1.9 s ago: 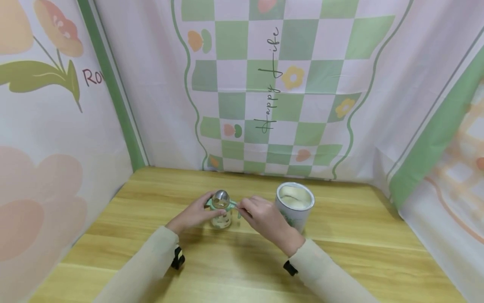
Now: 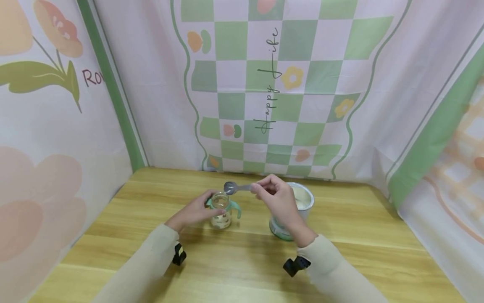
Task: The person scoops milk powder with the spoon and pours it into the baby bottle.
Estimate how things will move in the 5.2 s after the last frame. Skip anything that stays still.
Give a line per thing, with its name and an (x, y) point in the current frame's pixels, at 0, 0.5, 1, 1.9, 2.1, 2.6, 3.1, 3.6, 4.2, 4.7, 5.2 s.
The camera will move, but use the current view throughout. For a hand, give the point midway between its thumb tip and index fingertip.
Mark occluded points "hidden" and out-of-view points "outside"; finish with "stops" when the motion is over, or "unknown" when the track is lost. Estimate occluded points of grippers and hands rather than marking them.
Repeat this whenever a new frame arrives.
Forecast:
metal measuring spoon: (240, 188) (248, 184) (265, 179) (300, 186) (302, 188) (301, 195) (302, 198) (300, 201) (296, 203) (291, 202) (294, 201)
left hand: (234, 202) (236, 195) (245, 186) (276, 185) (282, 188) (292, 196) (302, 199) stops
right hand: (264, 186) (275, 179) (293, 174) (327, 178) (327, 181) (321, 190) (318, 193) (312, 199) (306, 201) (301, 203) (306, 194)

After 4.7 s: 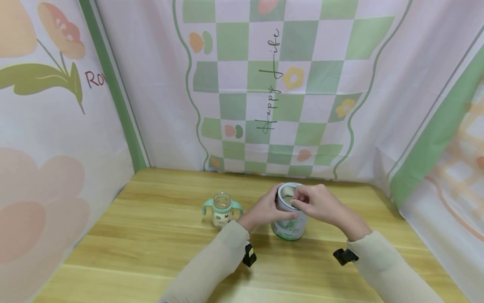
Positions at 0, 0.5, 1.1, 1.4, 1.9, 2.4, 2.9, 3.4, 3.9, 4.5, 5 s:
metal measuring spoon: (293, 202) (296, 200) (300, 196) (299, 195) (301, 194) (300, 193) (302, 190) (299, 187) (291, 184) (274, 183) (258, 184)
left hand: (304, 199) (304, 198) (304, 198) (304, 198) (304, 198) (304, 198) (306, 199) (295, 194) (283, 185) (262, 184) (245, 190)
right hand: (303, 203) (308, 194) (318, 188) (320, 187) (325, 185) (326, 185) (330, 182) (326, 179) (318, 176) (300, 175) (285, 179)

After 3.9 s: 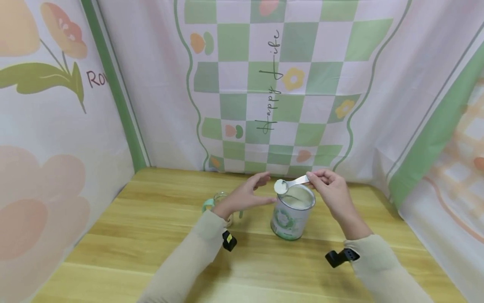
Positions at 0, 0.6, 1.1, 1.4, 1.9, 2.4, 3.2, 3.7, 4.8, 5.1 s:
metal measuring spoon: (291, 183) (273, 183) (258, 184) (249, 185) (238, 188) (235, 190) (231, 196) (230, 200) stops
left hand: (283, 185) (262, 183) (245, 189) (239, 195) (237, 202) stops
right hand: (318, 176) (300, 175) (285, 178) (275, 181) (263, 183) (258, 186) (250, 194) (248, 202) (246, 209) (248, 207)

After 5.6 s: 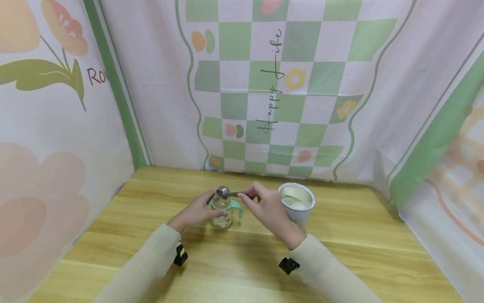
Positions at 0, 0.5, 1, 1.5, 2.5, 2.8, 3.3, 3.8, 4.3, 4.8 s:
metal measuring spoon: (231, 194) (233, 191) (241, 188) (257, 185) (298, 186) (305, 188) (305, 194) (303, 199) (303, 202) (302, 203)
left hand: (236, 201) (237, 201) (237, 202) (236, 201) (254, 183) (268, 184) (286, 193) (297, 200) (304, 203) (304, 202)
right hand: (250, 196) (257, 188) (267, 183) (284, 178) (326, 178) (332, 180) (329, 186) (324, 192) (321, 194) (317, 195)

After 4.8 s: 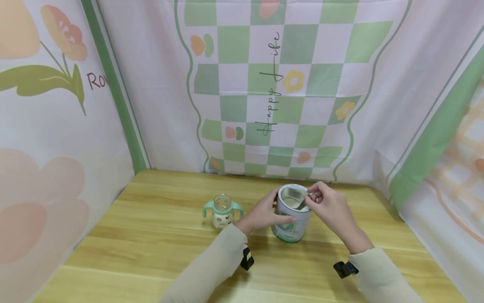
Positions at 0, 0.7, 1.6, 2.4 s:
left hand: (304, 203) (304, 203) (304, 203) (290, 196)

